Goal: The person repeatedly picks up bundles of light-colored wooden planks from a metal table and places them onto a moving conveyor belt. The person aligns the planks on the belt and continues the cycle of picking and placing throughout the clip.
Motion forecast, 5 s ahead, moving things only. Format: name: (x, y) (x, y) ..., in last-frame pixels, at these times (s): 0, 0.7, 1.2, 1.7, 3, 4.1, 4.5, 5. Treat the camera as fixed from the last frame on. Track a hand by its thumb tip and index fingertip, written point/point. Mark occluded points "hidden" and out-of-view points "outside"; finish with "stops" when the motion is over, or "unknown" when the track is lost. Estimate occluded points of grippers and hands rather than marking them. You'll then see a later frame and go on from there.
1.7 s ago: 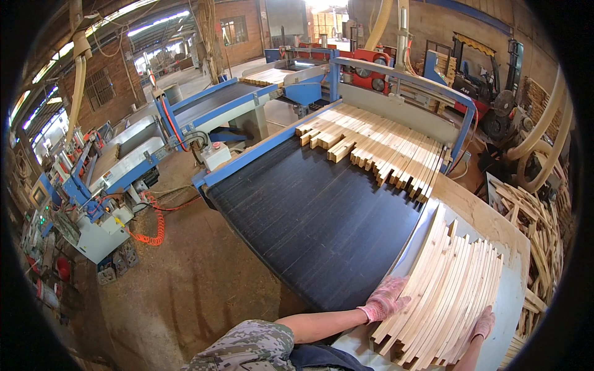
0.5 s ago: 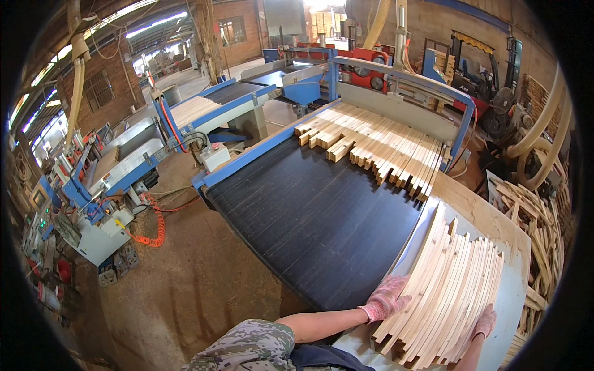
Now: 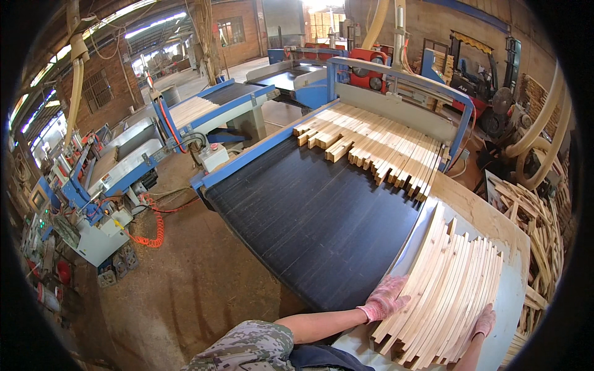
flat bundle of light wooden planks: (442, 290) (443, 292) (442, 291) (443, 292) (447, 297) (365, 243) (282, 178) (294, 185)
left hand: (409, 297)/(406, 276) (410, 298)/(406, 276) (410, 298)/(407, 276) (409, 298)/(406, 276) (406, 301)/(403, 274) (329, 248)/(330, 223) (270, 187)/(263, 171) (259, 171)/(257, 162)
right hand: (492, 305)/(489, 314) (492, 305)/(489, 315) (492, 305)/(489, 316) (493, 306)/(489, 315) (490, 308)/(487, 320) (421, 279)/(421, 296) (329, 209)/(333, 225) (292, 221)/(298, 217)

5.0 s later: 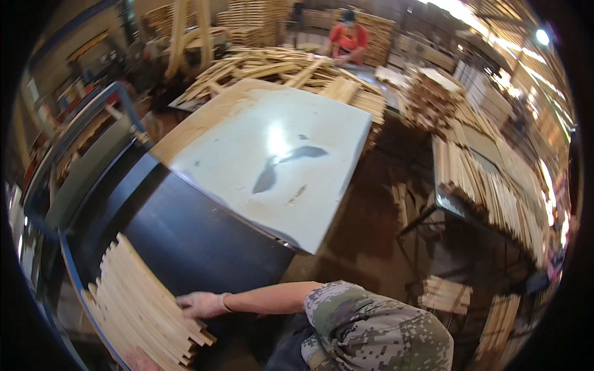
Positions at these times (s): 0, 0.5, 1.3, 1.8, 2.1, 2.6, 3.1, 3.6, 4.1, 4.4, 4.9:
flat bundle of light wooden planks: (144, 311) (470, 274) stops
thick bundle of light wooden planks: (473, 181) (473, 181) (473, 181) (473, 181) (473, 181) (486, 198) (492, 197) (494, 194) (492, 196) stops
left hand: (134, 351)/(125, 351) (263, 263)/(271, 251) (367, 235)/(365, 239) (421, 175)/(418, 179) (463, 184)/(452, 177) (475, 194)/(467, 181) (483, 199)/(478, 183) (488, 206)/(483, 193) (482, 201)/(474, 193) (481, 201)/(471, 196) (488, 196)/(478, 186)
right hand: (185, 317)/(179, 312) (340, 273)/(339, 275) (406, 285)/(404, 292) (463, 237)/(473, 244) (479, 235)/(492, 234) (483, 231)/(494, 227) (489, 229)/(501, 227) (495, 222)/(499, 219) (505, 219)/(507, 215) (500, 216)/(498, 218) (496, 200)/(495, 211)

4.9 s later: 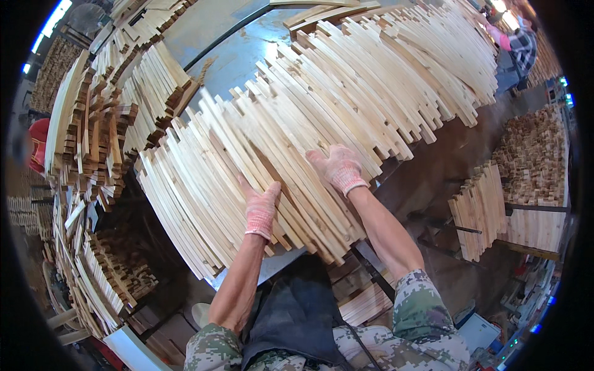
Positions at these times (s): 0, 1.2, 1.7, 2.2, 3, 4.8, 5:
thick bundle of light wooden planks: (278, 172) (192, 128) (237, 279) outside (396, 332) (385, 315) (385, 315)
left hand: (280, 185)/(243, 175) (216, 206)/(211, 187) (192, 303)/(186, 270) outside (377, 334)/(373, 322) (362, 316)/(351, 316) (359, 317)/(350, 319)
right hand: (310, 152)/(333, 153) (264, 200)/(303, 157) (249, 322)/(308, 304) outside (389, 331)/(384, 333) (376, 325)/(383, 327) (369, 331)/(381, 331)

